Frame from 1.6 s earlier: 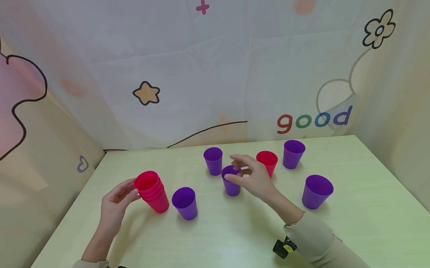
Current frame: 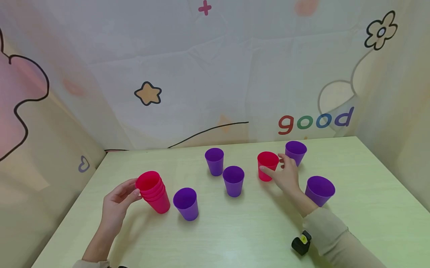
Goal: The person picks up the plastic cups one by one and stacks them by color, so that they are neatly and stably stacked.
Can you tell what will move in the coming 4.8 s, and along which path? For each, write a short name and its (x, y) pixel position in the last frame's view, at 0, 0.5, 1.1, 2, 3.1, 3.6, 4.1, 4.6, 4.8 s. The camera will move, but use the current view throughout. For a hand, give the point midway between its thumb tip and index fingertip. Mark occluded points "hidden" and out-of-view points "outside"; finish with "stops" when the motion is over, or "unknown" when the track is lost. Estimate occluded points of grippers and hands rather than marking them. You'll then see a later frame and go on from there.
red plastic cup: (267, 165) (267, 165) (263, 159) (241, 153) (206, 155) (191, 159) (176, 161) (163, 162) (158, 161)
right hand: (269, 158) (266, 158) (263, 151) (242, 147) (208, 148) (194, 152) (179, 154) (167, 155) (162, 154)

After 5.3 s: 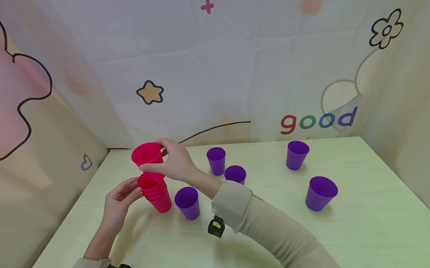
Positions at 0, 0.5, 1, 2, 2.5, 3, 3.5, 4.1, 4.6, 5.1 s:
red plastic cup: (148, 160) (145, 163) (145, 168) (149, 178) stops
left hand: (147, 180) (147, 179) (147, 179) (140, 173) (145, 175) stops
right hand: (154, 154) (151, 156) (150, 161) (155, 171) (157, 175) (165, 175) (187, 181) (221, 184) (255, 185) (298, 185)

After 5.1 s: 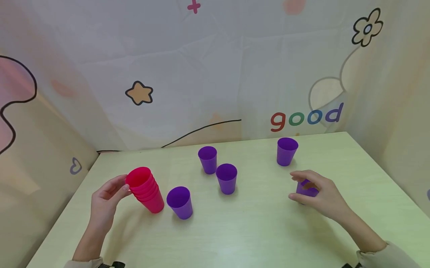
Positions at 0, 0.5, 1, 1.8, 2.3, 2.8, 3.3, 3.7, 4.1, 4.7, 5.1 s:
purple plastic cup: (180, 203) (180, 203) (180, 203) (180, 202) (181, 202) (189, 196) (202, 193) (212, 189) (226, 185) (243, 175) (254, 172)
purple plastic cup: (308, 189) (308, 189) (308, 187) (306, 189) (305, 190) (305, 190) (296, 192) stops
left hand: (136, 176) (130, 181) (161, 190) (183, 194) (185, 193) (193, 188) (206, 185) (216, 181) (228, 177) (243, 167) (254, 163)
right hand: (287, 181) (308, 174) (309, 178) (308, 182) (307, 181) (307, 182) (312, 178) stops

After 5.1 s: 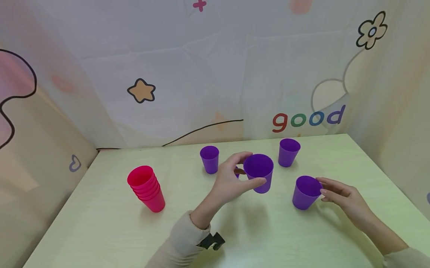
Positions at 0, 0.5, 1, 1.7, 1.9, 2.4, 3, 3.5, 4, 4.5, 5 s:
purple plastic cup: (259, 173) (276, 175) (289, 169) (302, 167) (305, 168) (305, 173) (307, 179) (308, 184) (308, 185) stops
left hand: (258, 163) (274, 166) (285, 160) (297, 158) (299, 159) (300, 165) (302, 171) (304, 175) (305, 178) (305, 180) (298, 176)

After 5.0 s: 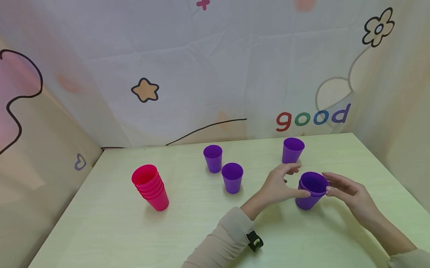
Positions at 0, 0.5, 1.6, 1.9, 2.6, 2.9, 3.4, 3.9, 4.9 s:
purple plastic cup: (232, 178) (232, 178) (232, 178) (232, 178) (232, 178) (232, 178) (232, 178) (235, 177) (254, 170)
left hand: (302, 176) (286, 176) (247, 174) (239, 171) (232, 169) (233, 168) (234, 169) (235, 168) (253, 162)

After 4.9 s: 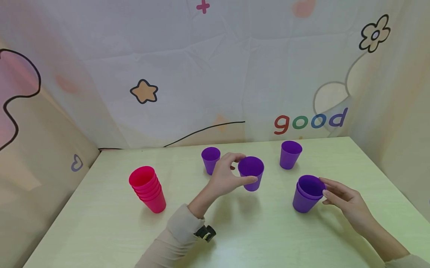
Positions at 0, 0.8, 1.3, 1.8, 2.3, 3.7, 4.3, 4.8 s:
purple plastic cup: (251, 173) (270, 167) (287, 168) (304, 170) (310, 170) (312, 182) stops
left hand: (251, 165) (270, 159) (285, 159) (300, 162) (305, 162) (309, 174) (308, 175) (306, 176)

